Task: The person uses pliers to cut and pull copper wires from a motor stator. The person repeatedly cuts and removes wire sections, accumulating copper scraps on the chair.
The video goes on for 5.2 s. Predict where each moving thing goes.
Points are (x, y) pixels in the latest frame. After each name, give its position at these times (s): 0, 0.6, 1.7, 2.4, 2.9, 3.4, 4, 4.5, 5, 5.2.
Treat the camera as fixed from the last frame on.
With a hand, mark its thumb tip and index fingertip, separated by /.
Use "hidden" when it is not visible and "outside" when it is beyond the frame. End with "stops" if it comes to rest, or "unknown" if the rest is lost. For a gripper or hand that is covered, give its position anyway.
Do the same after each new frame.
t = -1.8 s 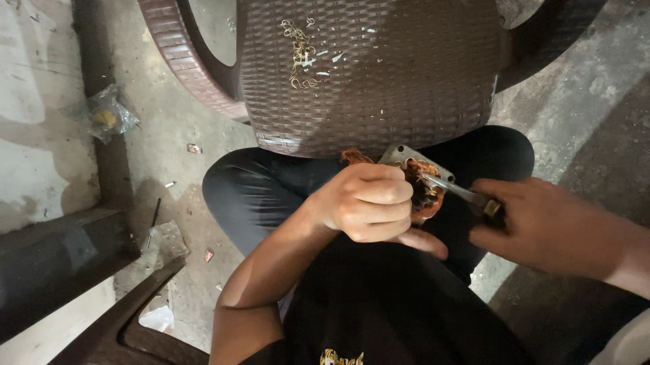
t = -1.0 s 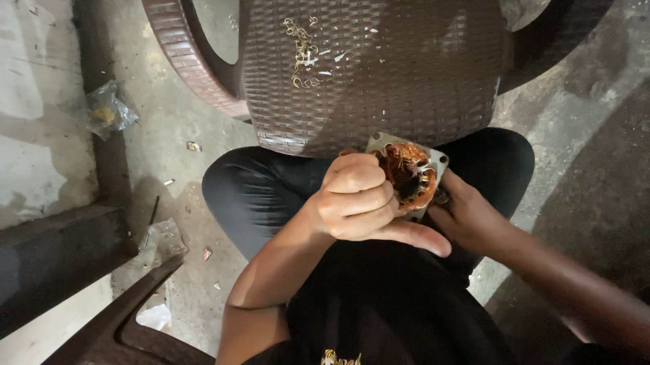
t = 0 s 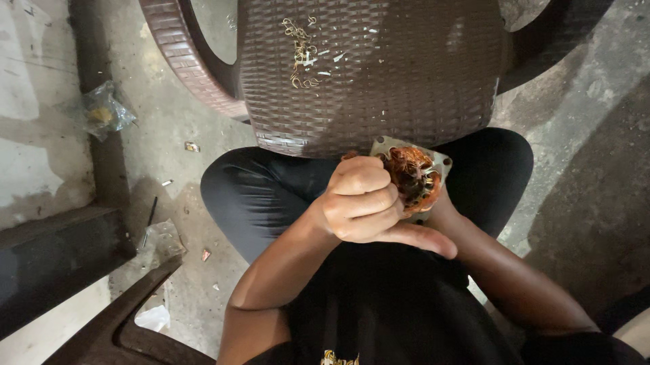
motor stator with copper windings: (412, 178) (409, 174) (404, 170) (400, 171) (387, 164) (388, 162) (404, 176) stops
long-nose pliers: hidden hidden (451, 159) (451, 149) (443, 172) (473, 218) (452, 205) stops
left hand: (435, 230)/(396, 203) (436, 225)/(399, 200) (445, 236)/(399, 200) (405, 217)/(398, 114) (396, 201)/(381, 127) (400, 193)/(374, 127) (409, 198)/(398, 138) (410, 201)/(400, 141) (406, 205)/(405, 145) (406, 206)/(405, 147)
right hand: (403, 151)/(396, 151) (400, 181)/(391, 168) (428, 185)/(414, 166) (429, 180)/(415, 156) (439, 200)/(423, 179) (483, 255)/(460, 236) (468, 243)/(468, 231) (458, 246)/(445, 236) (435, 252)/(444, 250) (427, 246)/(458, 249)

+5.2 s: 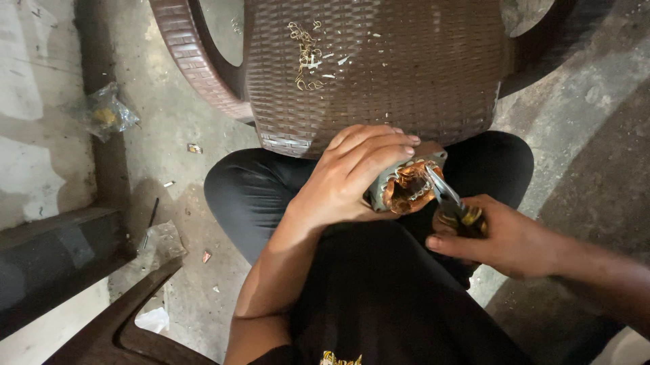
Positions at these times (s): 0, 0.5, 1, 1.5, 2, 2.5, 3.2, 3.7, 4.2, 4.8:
motor stator with copper windings: (408, 181) (407, 189) (407, 193) (408, 197) (406, 203) (408, 190) (414, 179) (414, 181) (416, 181) (416, 191)
long-nose pliers: (454, 206) (470, 204) (472, 198) (471, 195) (469, 197) (473, 200) (456, 203) (459, 206) (460, 206) (467, 210)
left hand: (406, 208)/(406, 150) (400, 218)/(407, 156) (396, 231)/(413, 156) (399, 233)/(415, 161) (395, 237)/(416, 164) (401, 225)/(409, 153) (416, 208)/(412, 150) (416, 211)/(415, 151) (414, 210)/(417, 151) (408, 222)/(421, 158)
right hand: (427, 247)/(458, 250) (445, 239)/(475, 245) (470, 228)/(479, 216) (477, 213)/(493, 203) (482, 214)/(502, 203) (488, 230)/(484, 208) (459, 235)/(463, 241) (460, 239)/(466, 244) (467, 234)/(475, 244) (456, 253)/(475, 250)

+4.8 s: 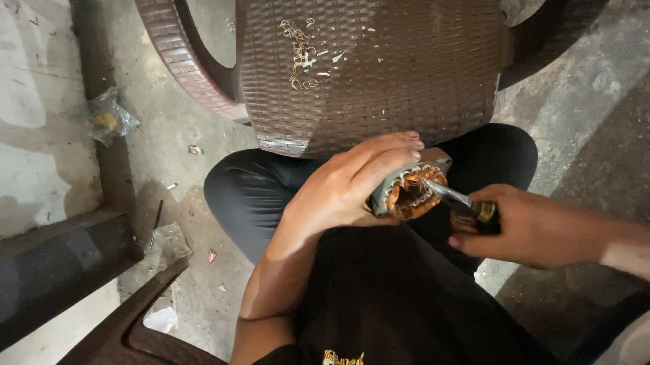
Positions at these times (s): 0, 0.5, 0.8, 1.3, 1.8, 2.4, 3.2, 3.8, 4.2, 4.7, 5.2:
motor stator with copper windings: (411, 188) (412, 198) (412, 200) (411, 185) (403, 180) (406, 174) (392, 163) (391, 170) (387, 175) (400, 177) (398, 173)
long-nose pliers: (466, 206) (473, 205) (471, 202) (452, 195) (459, 203) (455, 194) (464, 202) (443, 194) (434, 182) hidden hidden
left hand: (405, 220)/(414, 154) (400, 229)/(419, 163) (401, 231)/(421, 162) (403, 216)/(416, 151) (406, 210)/(400, 146) (415, 199)/(396, 143) (404, 196)/(380, 129) (406, 212)/(378, 128) (402, 223)/(378, 133) (411, 226)/(390, 138) (410, 223)/(387, 138)
right hand: (456, 249)/(476, 246) (471, 239)/(487, 241) (473, 236)/(487, 228) (465, 225)/(480, 201) (474, 236)/(466, 221) (462, 225)/(481, 235) (475, 228)/(456, 217) (433, 209)/(422, 174) (418, 193)/(410, 159) (399, 204)/(397, 170) (404, 196)/(399, 159)

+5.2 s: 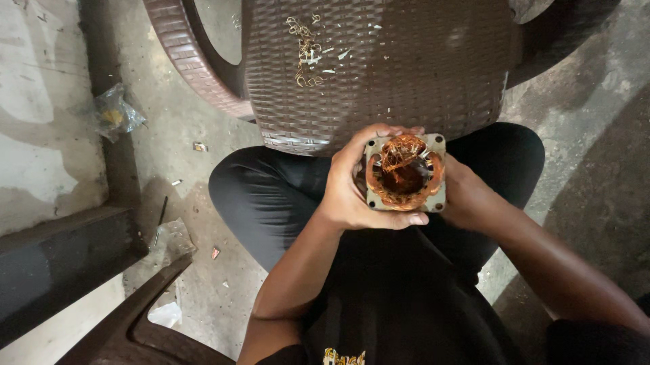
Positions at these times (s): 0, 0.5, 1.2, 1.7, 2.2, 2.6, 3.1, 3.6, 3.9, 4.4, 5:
motor stator with copper windings: (404, 172) (407, 174) (408, 172) (407, 180) (404, 182) (410, 178) (407, 171) (405, 171) (407, 172) (406, 182) (401, 187)
left hand: (416, 222)/(394, 136) (418, 223)/(394, 137) (420, 220)/(398, 135) (415, 228)/(399, 139) (412, 231)/(402, 145) (416, 226)/(403, 134) (420, 223)/(398, 129) (417, 224)/(398, 126) (419, 224)/(398, 130) (408, 236)/(402, 139) (403, 238)/(402, 146)
right hand: (410, 195)/(405, 158) (403, 195)/(407, 151) (399, 207)/(397, 175) (401, 197)/(402, 168) (427, 184)/(425, 160) (425, 200)/(414, 175) (414, 199)/(402, 181) (409, 202)/(402, 178) (408, 207)/(404, 177) (410, 204)/(408, 170) (433, 186)/(439, 156)

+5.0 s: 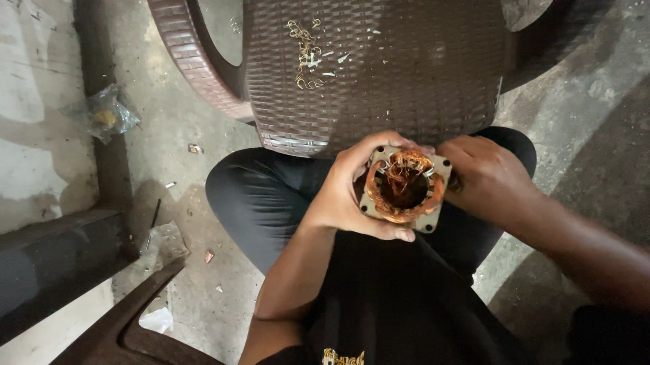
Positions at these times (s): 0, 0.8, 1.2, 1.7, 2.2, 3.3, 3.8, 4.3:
motor stator with copper windings: (404, 188) (402, 174) (411, 172) (418, 174) (418, 181) (422, 176) (396, 161) (398, 162)
long-nose pliers: (454, 182) (486, 164) (480, 169) (452, 165) (468, 168) (444, 169) (518, 121) (432, 202)
left hand: (406, 238)/(405, 147) (412, 224)/(394, 131) (422, 214)/(403, 131) (427, 212)/(411, 135) (420, 226)/(414, 141) (431, 218)/(423, 136) (408, 205)/(387, 121) (409, 211)/(387, 121)
right hand: (433, 188)/(439, 159) (476, 182)/(461, 135) (502, 188)/(501, 136) (504, 187)/(512, 145) (491, 189)/(518, 151) (494, 171)/(520, 159) (537, 152)/(534, 120) (432, 217)/(416, 205)

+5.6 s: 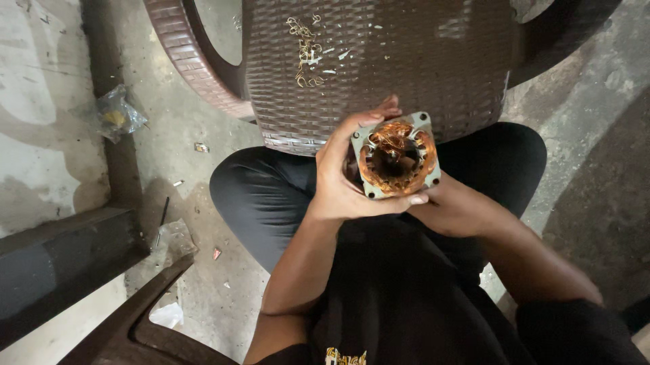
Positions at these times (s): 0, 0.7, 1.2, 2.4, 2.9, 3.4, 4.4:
motor stator with copper windings: (395, 157) (393, 146) (403, 161) (407, 201) (395, 180) (393, 165) (377, 150)
long-nose pliers: hidden hidden (409, 167) hidden hidden hidden (429, 183)
left hand: (415, 199)/(378, 116) (423, 187)/(367, 111) (423, 211)/(385, 122) (399, 253)/(405, 157) (399, 233)/(388, 136) (410, 215)/(377, 123) (399, 194)/(359, 111)
right hand: (397, 202)/(378, 181) (376, 174)/(369, 158) (381, 158)/(381, 133) (400, 168)/(409, 162) (388, 184)/(383, 155) (395, 198)/(381, 163) (423, 205)/(404, 177)

